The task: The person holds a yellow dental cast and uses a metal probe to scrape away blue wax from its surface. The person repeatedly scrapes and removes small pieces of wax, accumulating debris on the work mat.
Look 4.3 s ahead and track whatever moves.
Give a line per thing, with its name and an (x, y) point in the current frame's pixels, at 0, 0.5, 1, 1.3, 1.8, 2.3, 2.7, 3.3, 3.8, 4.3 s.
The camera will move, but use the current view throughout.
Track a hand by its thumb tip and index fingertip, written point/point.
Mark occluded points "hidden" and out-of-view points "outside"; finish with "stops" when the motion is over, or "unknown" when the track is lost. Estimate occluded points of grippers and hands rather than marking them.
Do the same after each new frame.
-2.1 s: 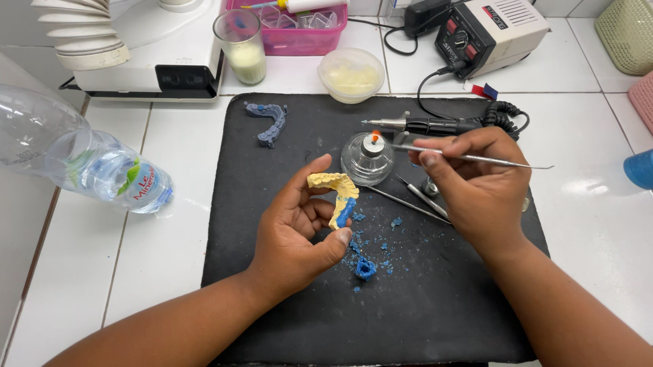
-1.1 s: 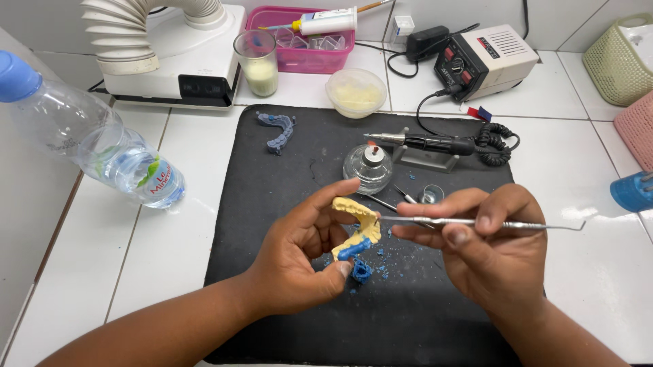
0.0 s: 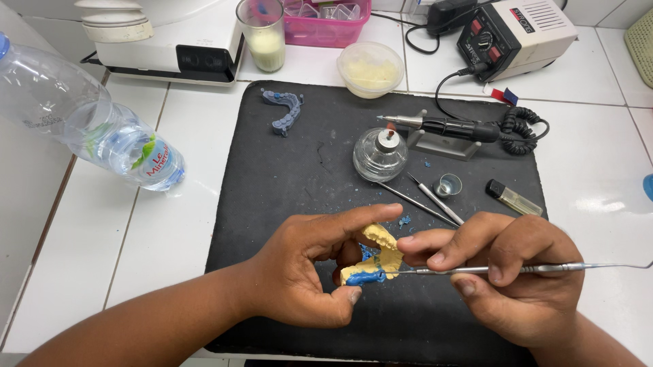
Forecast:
yellow dental cast with blue wax: (380, 259) (379, 259) (380, 260) (381, 262) (382, 264) (382, 259) (372, 265) (374, 263) (340, 202) (346, 205)
double-ended metal wax probe: (515, 269) (514, 273) (515, 274) (514, 273) (514, 274) (523, 262) (532, 175) (520, 188) (507, 261) (477, 260)
left hand: (347, 294)/(395, 206) (347, 295)/(394, 208) (347, 295)/(394, 207) (348, 298)/(395, 210) (348, 300)/(396, 213) (356, 299)/(392, 214) (375, 317)/(379, 250) (373, 312)/(372, 253) (350, 238)/(329, 169) (353, 241)/(342, 173)
right hand: (461, 274)/(497, 271) (458, 279)/(492, 277) (458, 279)/(491, 278) (461, 280)/(494, 278) (466, 281)/(500, 279) (485, 267)/(515, 262) (522, 173)/(513, 172) (480, 187)/(486, 176) (470, 247)/(476, 244) (440, 252)/(448, 252)

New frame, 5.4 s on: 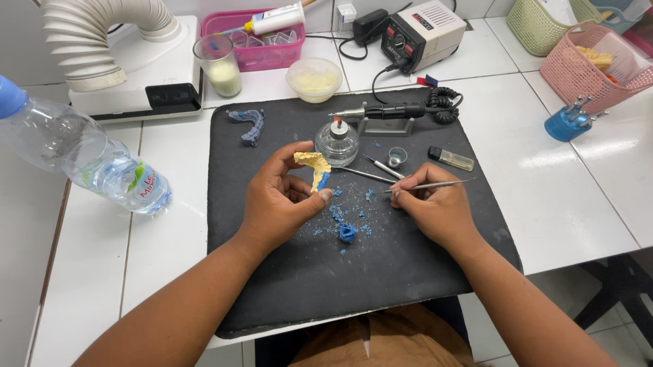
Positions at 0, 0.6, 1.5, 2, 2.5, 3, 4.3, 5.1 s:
yellow dental cast with blue wax: (319, 168) (319, 170) (322, 176) (322, 176) (328, 182) (330, 182) (322, 173) (314, 163)
double-ended metal wax probe: (425, 186) (434, 184) (428, 190) (435, 183) (433, 186) (435, 191) (446, 157) (405, 103)
left hand: (327, 195)/(310, 147) (327, 195)/(310, 148) (330, 201)/(315, 151) (330, 203)/(317, 153) (335, 208)/(323, 156) (337, 211)/(326, 157) (331, 201)/(309, 148) (322, 187)/(302, 144)
right hand: (396, 192)/(404, 192) (403, 189)/(410, 187) (399, 195)/(409, 194) (405, 190)/(412, 189) (404, 195)/(413, 193) (405, 196)/(416, 194) (414, 160)/(417, 155) (377, 107)/(384, 104)

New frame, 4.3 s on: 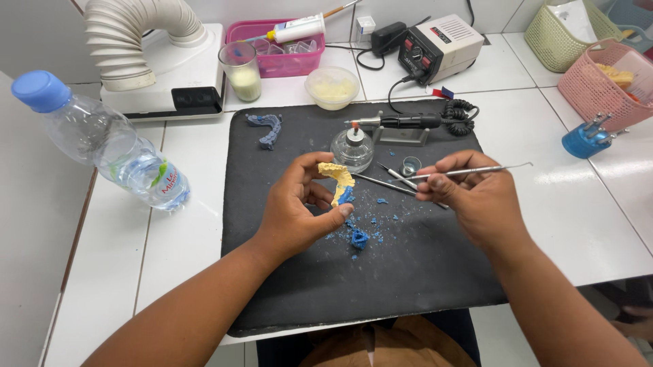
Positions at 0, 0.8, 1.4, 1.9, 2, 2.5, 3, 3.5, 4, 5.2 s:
yellow dental cast with blue wax: (342, 181) (333, 171) (336, 171) (335, 170) (334, 170) (334, 169) (331, 165) stops
double-ended metal wax probe: (466, 171) (426, 116) (416, 117) (418, 120) (418, 120) (418, 120) (417, 124) (391, 175) (392, 178) (393, 182)
left hand: (349, 209)/(330, 156) (341, 195)/(322, 152) (343, 195)/(324, 152) (341, 193)/(324, 150) (341, 192)/(324, 151) (338, 191)/(323, 150) (335, 187)/(317, 147) (328, 181)/(309, 142) (330, 182)/(312, 144) (331, 183)/(313, 145)
right hand: (434, 173)/(436, 168) (399, 119)/(405, 116) (391, 118)/(398, 117) (386, 123)/(395, 121) (386, 123)/(395, 120) (387, 122)/(397, 119) (387, 128)/(396, 126) (373, 200)/(377, 195) (374, 202)/(378, 197) (373, 206)/(376, 201)

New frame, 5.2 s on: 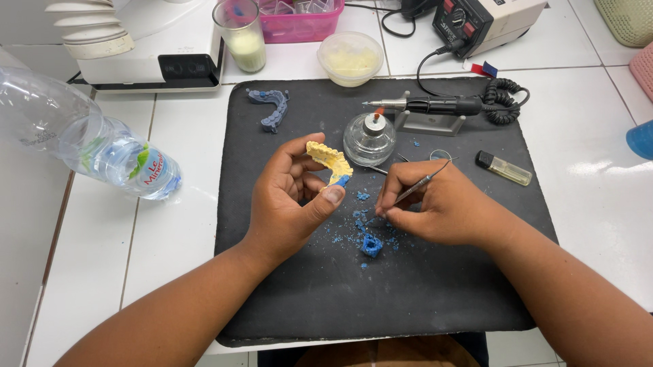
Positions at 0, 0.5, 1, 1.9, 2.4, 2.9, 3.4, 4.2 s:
yellow dental cast with blue wax: (336, 163) (336, 163) (356, 186) (343, 170) (352, 197) (332, 166) (343, 174) (351, 173)
double-ended metal wax probe: (414, 188) (424, 187) (438, 191) (440, 194) (442, 188) (472, 162) (445, 138) (458, 133)
left hand: (339, 190)/(320, 139) (338, 189)/(319, 139) (349, 217)/(346, 154) (339, 196)/(330, 144) (347, 239)/(336, 161) (337, 197)/(314, 139) (354, 210)/(325, 144) (358, 218)/(333, 143)
right hand: (388, 214)/(392, 209) (396, 215)/(398, 209) (402, 213)/(409, 205) (403, 210)/(414, 204) (406, 208)/(411, 203) (417, 161)/(425, 155) (406, 131)/(414, 127) (428, 124)/(439, 120)

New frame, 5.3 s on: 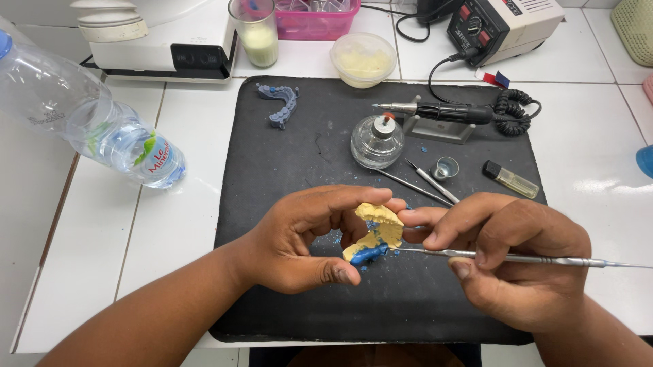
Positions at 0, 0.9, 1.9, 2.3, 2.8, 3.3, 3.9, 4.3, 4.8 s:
yellow dental cast with blue wax: (380, 232) (378, 236) (380, 237) (379, 238) (379, 238) (370, 226) (365, 214) stops
double-ended metal wax probe: (515, 258) (509, 265) (512, 265) (507, 268) (507, 271) (534, 181) (465, 143) stops
left hand: (353, 286)/(379, 197) (353, 288)/(378, 202) (352, 291)/(380, 204) (352, 290)/(380, 205) (354, 290)/(380, 206) (371, 279)/(378, 201) (376, 267)/(371, 189) (374, 263)/(365, 183) (376, 262)/(367, 182)
right hand: (456, 254)/(479, 261) (448, 260)/(475, 267) (456, 261)/(483, 267) (448, 264)/(479, 271) (444, 269)/(479, 273) (485, 174)/(504, 171) (428, 132)/(445, 129) stops

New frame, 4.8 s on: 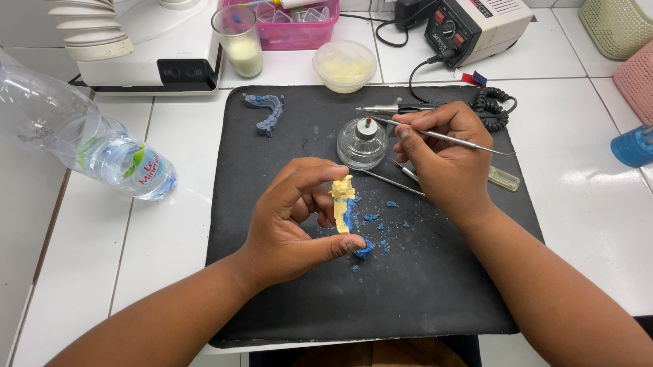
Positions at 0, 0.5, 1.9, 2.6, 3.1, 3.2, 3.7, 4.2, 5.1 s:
yellow dental cast with blue wax: (344, 203) (343, 203) (315, 169) (326, 176) (325, 177) (324, 177) (332, 172) (333, 173) (358, 225)
double-ended metal wax probe: (440, 136) (440, 135) (432, 196) (417, 205) (418, 201) (423, 196) (443, 125) (437, 126) (489, 236)
left hand: (360, 250)/(346, 175) (360, 250)/(346, 175) (336, 206)/(305, 138) (344, 218)/(316, 146) (344, 219)/(316, 147) (343, 219)/(315, 147) (348, 215)/(323, 145) (344, 216)/(321, 143) (333, 274)/(357, 187)
right hand: (404, 127)/(418, 124) (402, 127)/(416, 125) (399, 222)/(407, 217) (385, 230)/(393, 226) (387, 228)/(394, 223) (390, 221)/(398, 216) (410, 117)/(422, 114) (404, 118)/(415, 115) (433, 236)/(452, 236)

